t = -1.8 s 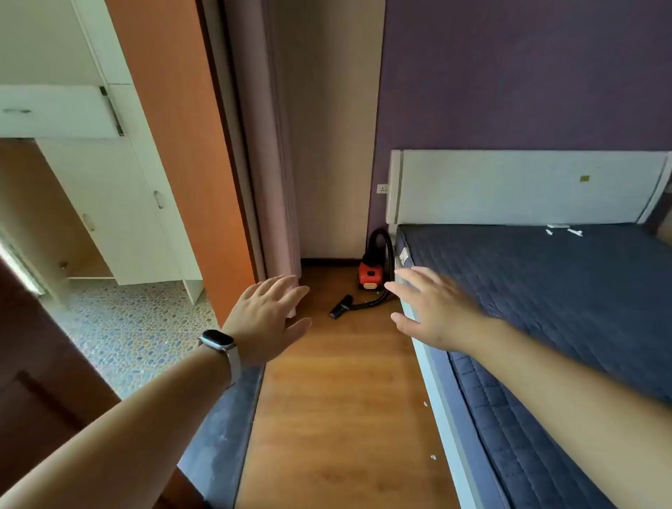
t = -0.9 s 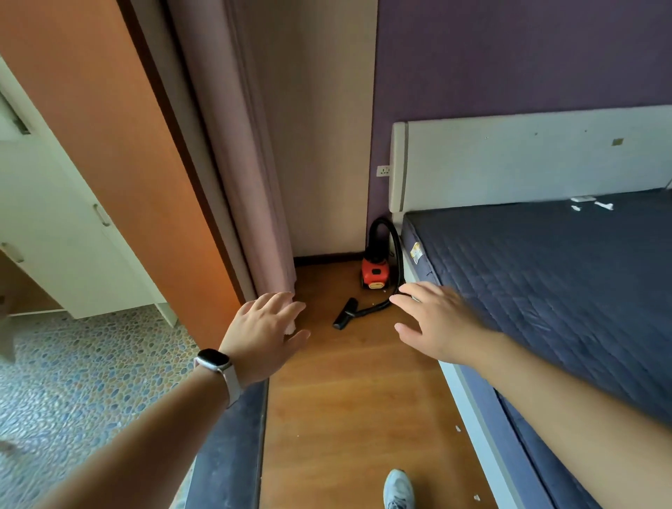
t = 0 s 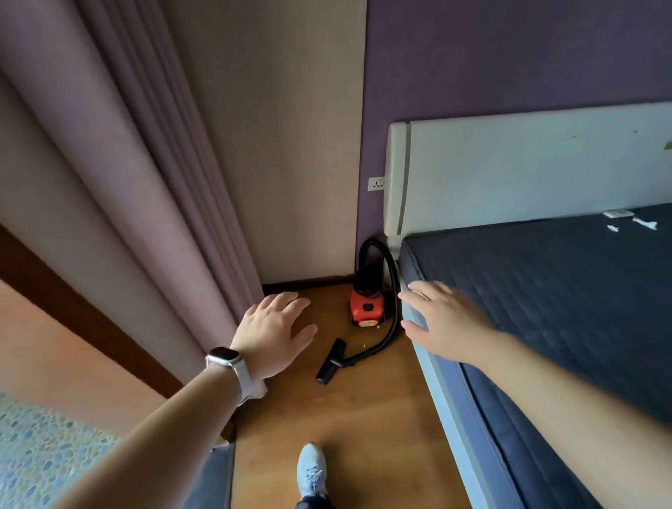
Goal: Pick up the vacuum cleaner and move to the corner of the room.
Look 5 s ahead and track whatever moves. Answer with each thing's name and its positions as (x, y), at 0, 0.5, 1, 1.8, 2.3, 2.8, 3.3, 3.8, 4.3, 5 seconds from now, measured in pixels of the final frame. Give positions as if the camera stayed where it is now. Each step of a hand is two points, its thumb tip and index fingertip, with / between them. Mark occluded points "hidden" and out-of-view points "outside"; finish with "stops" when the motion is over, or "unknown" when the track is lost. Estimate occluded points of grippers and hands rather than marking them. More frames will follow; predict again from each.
red and black vacuum cleaner with hose: (366, 299) (366, 299) (366, 299) (366, 299) (366, 299) (370, 302) (369, 307) (361, 302) (342, 301) (334, 260)
black power cord with plug: hidden hidden hidden (374, 273) (374, 273) (374, 273) (374, 273) (374, 275) (360, 266) (349, 222)
left hand: (315, 322)/(308, 294) (320, 234)/(318, 221) (355, 205)/(353, 198) (369, 247)/(366, 244) (372, 269)/(361, 267) (372, 280)/(365, 277) (372, 283)/(372, 284) (368, 278)/(368, 276) (353, 271)/(354, 270) (349, 229)/(351, 228)
right hand: (403, 317)/(399, 289) (373, 244)/(380, 241) (394, 218)/(397, 216) (390, 253)/(398, 248) (386, 272)/(391, 268) (385, 280)/(391, 276) (385, 298)/(390, 295) (387, 292)/(392, 296) (381, 280)/(382, 282) (383, 239)/(386, 245)

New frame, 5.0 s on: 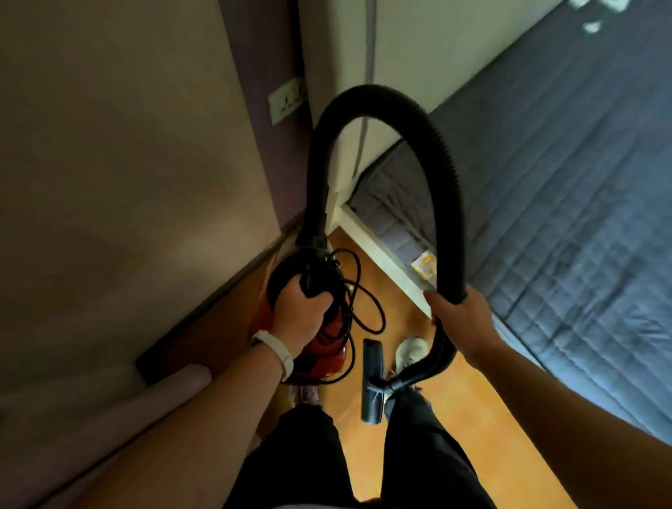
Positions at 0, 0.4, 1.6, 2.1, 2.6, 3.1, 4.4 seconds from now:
red and black vacuum cleaner with hose: (310, 336) (354, 330) outside outside outside outside outside
black power cord with plug: (344, 310) (459, 319) hidden outside hidden hidden hidden
left hand: (329, 293)/(326, 285) (415, 283)/(412, 282) unknown
right hand: (424, 293)/(436, 304) (594, 337)/(592, 369) unknown

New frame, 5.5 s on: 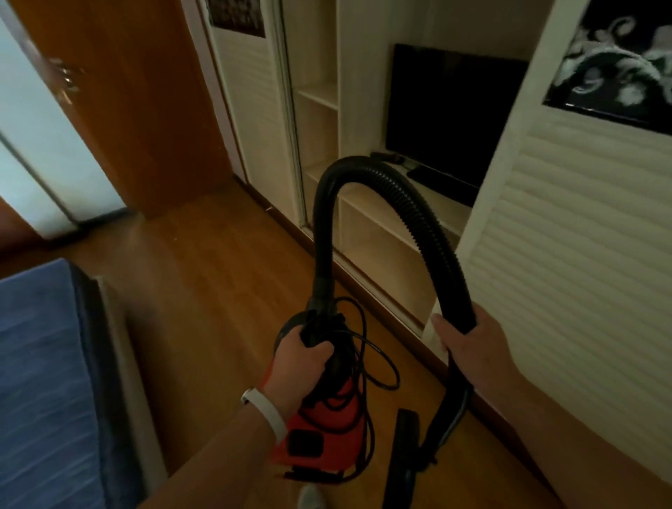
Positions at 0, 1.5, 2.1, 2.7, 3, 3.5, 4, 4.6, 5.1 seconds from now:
red and black vacuum cleaner with hose: (323, 399) (208, 192) (152, 163) (117, 147) (111, 131) (82, 129) (2, 130) outside outside
black power cord with plug: (353, 362) (216, 184) (168, 158) (128, 145) (119, 132) (88, 129) (11, 127) outside outside
left hand: (327, 343)/(328, 337) (200, 177)/(198, 181) (154, 153)/(150, 152) (116, 140)/(112, 140) (105, 130)/(100, 127) (73, 127)/(70, 127) outside outside outside
right hand: (430, 314)/(442, 322) (234, 137)/(240, 138) (182, 113)/(186, 115) (138, 102)/(145, 107) (126, 94)/(132, 99) (85, 94)/(91, 96) (12, 94)/(18, 95) outside outside

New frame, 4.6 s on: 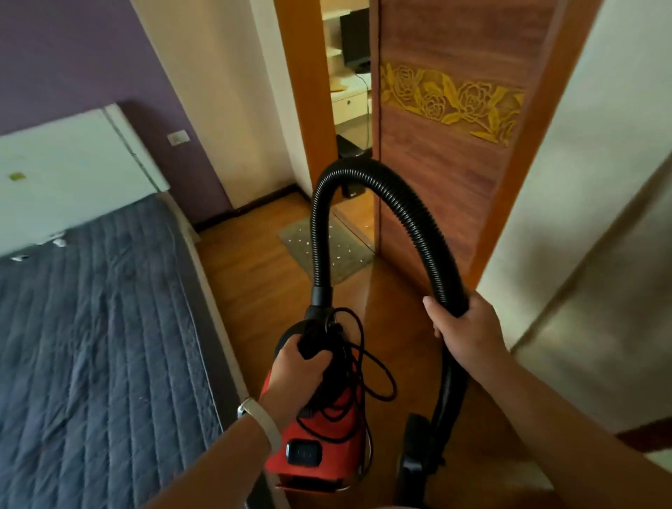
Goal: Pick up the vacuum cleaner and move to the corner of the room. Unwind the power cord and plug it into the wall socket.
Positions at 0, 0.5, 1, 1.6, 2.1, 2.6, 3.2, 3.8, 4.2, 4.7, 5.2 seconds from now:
red and black vacuum cleaner with hose: (319, 407) (300, 324) (262, 263) (224, 224) (211, 186) (200, 174) (193, 164) (209, 170) (223, 191) (240, 210) (249, 218)
black power cord with plug: (349, 373) (315, 269) (264, 216) (225, 182) (210, 144) (197, 138) (194, 134) (214, 143) (229, 170) (245, 197) (254, 204)
left hand: (328, 348)/(321, 341) (292, 252)/(285, 248) (247, 201)/(241, 200) (209, 167)/(205, 166) (197, 131)/(194, 132) (185, 127)/(183, 126) (186, 121)/(185, 121) (210, 131)/(208, 130) (226, 161)/(225, 159) (242, 188)/(242, 188) (252, 195)/(253, 195)
right hand: (425, 297)/(435, 310) (354, 198)/(365, 206) (294, 161)/(302, 169) (245, 133)/(249, 135) (230, 108)/(234, 108) (212, 101)/(218, 104) (210, 99)/(213, 99) (234, 119)/(236, 119) (247, 144)/(248, 145) (262, 167)/(264, 169) (273, 184)/(279, 183)

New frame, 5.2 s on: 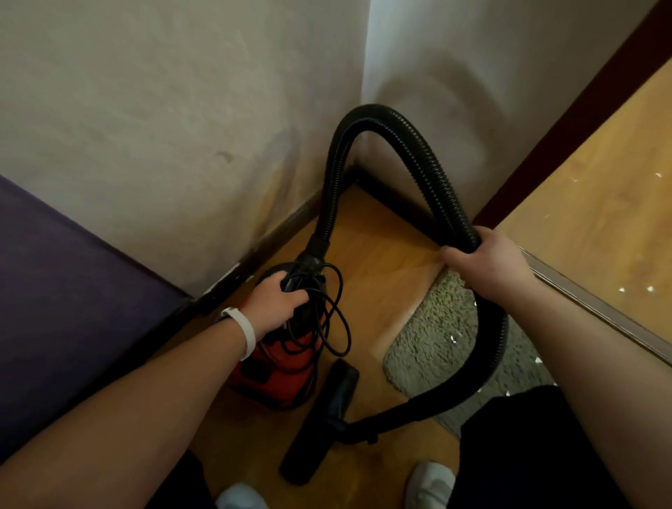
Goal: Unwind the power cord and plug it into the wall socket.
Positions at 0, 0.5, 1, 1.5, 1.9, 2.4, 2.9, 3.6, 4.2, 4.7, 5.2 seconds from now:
red and black vacuum cleaner with hose: (284, 344) (315, 337) (318, 338) (312, 332) stops
black power cord with plug: (317, 317) (349, 312) (349, 312) (345, 318) (336, 319) (296, 299) (312, 321) (317, 322) (302, 305) (291, 298) (305, 283)
left hand: (308, 291)/(308, 285) (344, 288)/(342, 280) (328, 297)/(317, 283) (321, 293)/(315, 300) (314, 285)/(312, 289) (256, 257)/(252, 267) (276, 301)/(267, 307) (319, 315)/(329, 319) (272, 266)/(281, 273) (248, 252)/(259, 254) (272, 254)/(277, 249)
right hand: (441, 253)/(451, 236) (460, 249)/(467, 245) (461, 231)/(484, 222) (398, 265)/(405, 245) (331, 304)/(340, 297) (324, 304)/(338, 311) (317, 310)/(336, 313) (301, 302)/(319, 311) (314, 297)/(334, 309) (327, 294)/(332, 282) (307, 318)/(316, 321)

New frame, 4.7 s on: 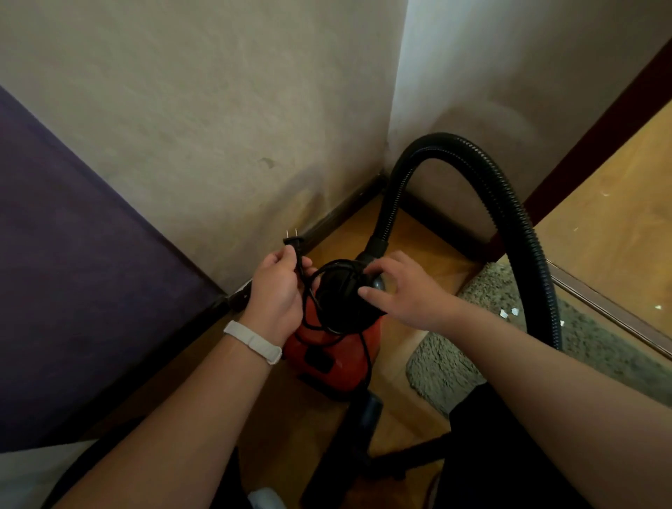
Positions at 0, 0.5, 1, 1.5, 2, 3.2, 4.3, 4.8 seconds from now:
black power cord with plug: (323, 294) (338, 279) (355, 279) (349, 266) (380, 273) (373, 271) (164, 223) outside
left hand: (288, 248)/(298, 249) (310, 250)/(315, 245) (341, 263)/(341, 283) (288, 248)/(298, 265) (332, 273)/(324, 261) (306, 271)/(305, 294) (54, 133)/(101, 147) outside
right hand: (359, 289)/(364, 279) (342, 310)/(349, 313) (365, 280)/(370, 295) (399, 244)/(392, 259) (393, 242)/(389, 255) (429, 221)/(421, 220) (171, 99)/(167, 60) outside

